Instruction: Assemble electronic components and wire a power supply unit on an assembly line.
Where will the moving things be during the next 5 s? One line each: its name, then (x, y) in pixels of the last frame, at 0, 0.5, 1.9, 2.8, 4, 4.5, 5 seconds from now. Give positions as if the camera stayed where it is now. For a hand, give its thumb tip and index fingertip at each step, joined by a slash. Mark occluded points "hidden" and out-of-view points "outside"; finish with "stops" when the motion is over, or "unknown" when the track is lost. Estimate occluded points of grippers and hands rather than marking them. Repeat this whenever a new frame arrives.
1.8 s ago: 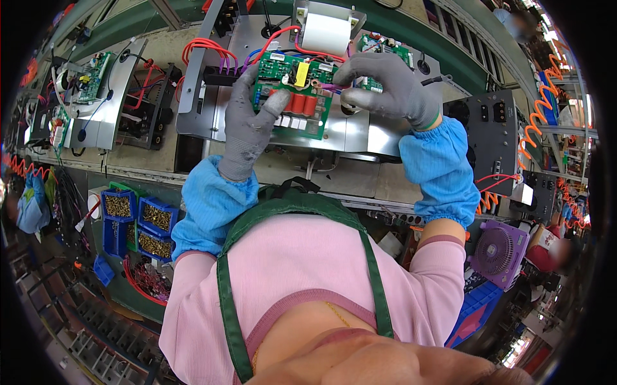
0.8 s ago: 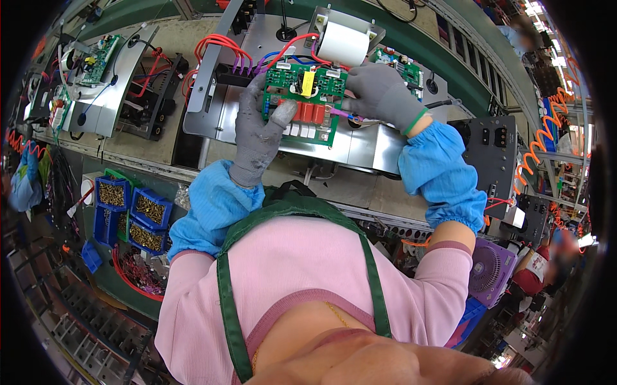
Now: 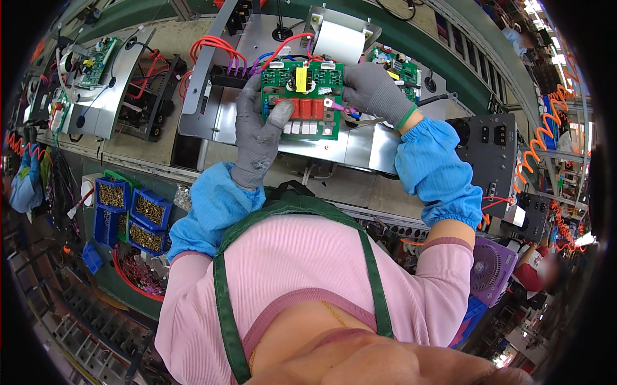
green circuit board with red capacitors: (302, 99) (301, 95) (312, 93) (319, 86) (302, 95) (297, 93) (297, 98)
left hand: (291, 105)/(264, 77) (294, 104)/(264, 76) (266, 62)/(257, 41) (269, 76)/(261, 66) (285, 79)/(285, 65) (285, 89)/(287, 74) (274, 102)/(261, 69)
right hand: (332, 90)/(343, 84) (348, 85)/(340, 71) (327, 127)/(325, 75) (331, 125)/(329, 72) (326, 130)/(319, 83) (326, 130)/(313, 72) (292, 92)/(299, 70)

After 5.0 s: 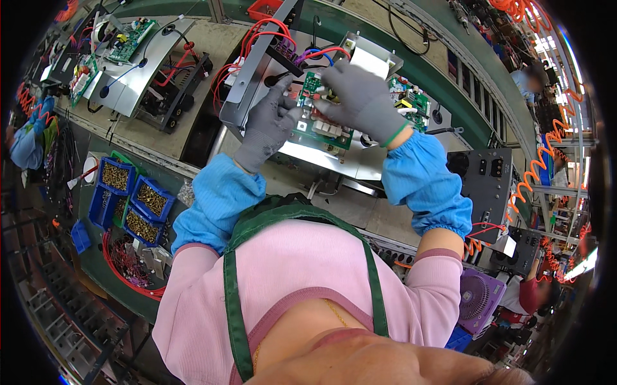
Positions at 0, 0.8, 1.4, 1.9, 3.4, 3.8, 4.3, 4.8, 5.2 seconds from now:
white sleeved cable: hidden hidden hidden (400, 113) hidden (428, 150) (414, 141) (399, 132) (408, 135)
left hand: (299, 112)/(292, 80) (328, 141)/(329, 112) (323, 141)/(332, 120) (337, 189)/(346, 174) (411, 155)/(418, 108) (420, 141)/(424, 127) (349, 185)/(363, 162) (144, 226)/(138, 226) (149, 234)/(143, 231)
right hand: (319, 106)/(327, 87) (366, 116)/(368, 111) (363, 119)/(366, 115) (328, 219)/(294, 158) (411, 129)/(410, 117) (438, 159)/(433, 148) (407, 120)/(401, 106) (414, 124)/(413, 122) (419, 123)/(418, 124)

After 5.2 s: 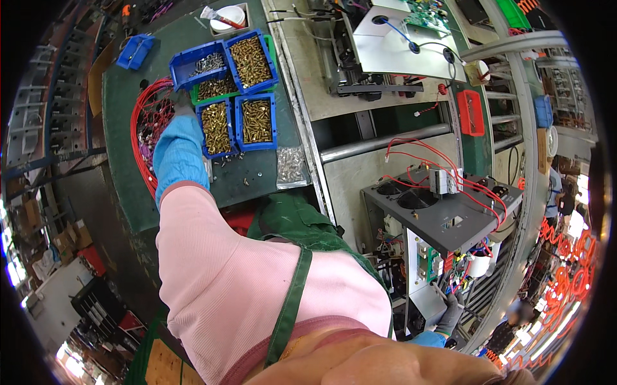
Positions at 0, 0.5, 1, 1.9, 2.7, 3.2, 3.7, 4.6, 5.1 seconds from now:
black rubber grommet: hidden hidden hidden (153, 44) (470, 297) (457, 293) (446, 288) (432, 277) (432, 277)
white sleeved cable: (440, 292) (438, 291) (441, 289) hidden (445, 325) (456, 333) (452, 315) (443, 285) hidden
left hand: (197, 115)/(194, 104) (196, 127)/(191, 115) (196, 126)/(191, 108) (163, 131)/(171, 59) (471, 316)/(479, 311) (438, 314)/(440, 313) (449, 302)/(455, 300) (459, 222)/(451, 210) (450, 222)/(454, 208)
right hand: (453, 296)/(450, 294) (450, 296)/(448, 294) (452, 295)/(450, 294) (449, 293)/(451, 287) (450, 291)/(449, 283) (459, 310)/(466, 295) (455, 297)/(452, 302) (452, 296)/(446, 297) (435, 322)/(430, 321)

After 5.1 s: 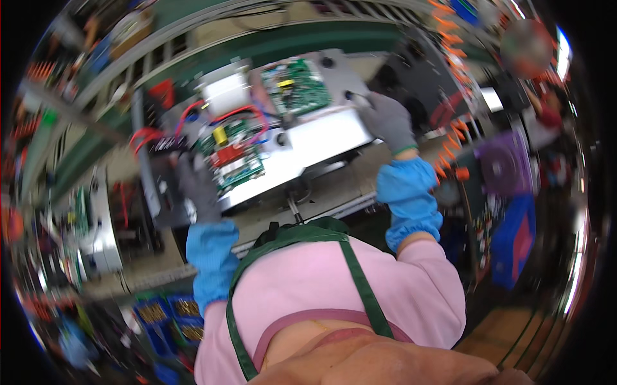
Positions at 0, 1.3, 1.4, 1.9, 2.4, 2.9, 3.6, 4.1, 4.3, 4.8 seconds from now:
red-handled brush: hidden (136, 328) (136, 328) (123, 326) (130, 336) (109, 329) (115, 324) (119, 312) (122, 305) (120, 312)
left hand: (199, 157)/(192, 150) (149, 322)/(148, 327) (146, 319)/(145, 324) (127, 317)/(131, 319) (130, 334)/(131, 325) (141, 311)/(138, 316) stops
right hand: (359, 102)/(366, 104) (207, 265)/(211, 262) (205, 267)/(208, 264) (196, 283)/(198, 280) (128, 327)/(131, 323) (107, 319)/(108, 317) (116, 325)/(118, 321) (116, 310)/(122, 310) (117, 299)/(122, 302) (114, 301)/(120, 306)

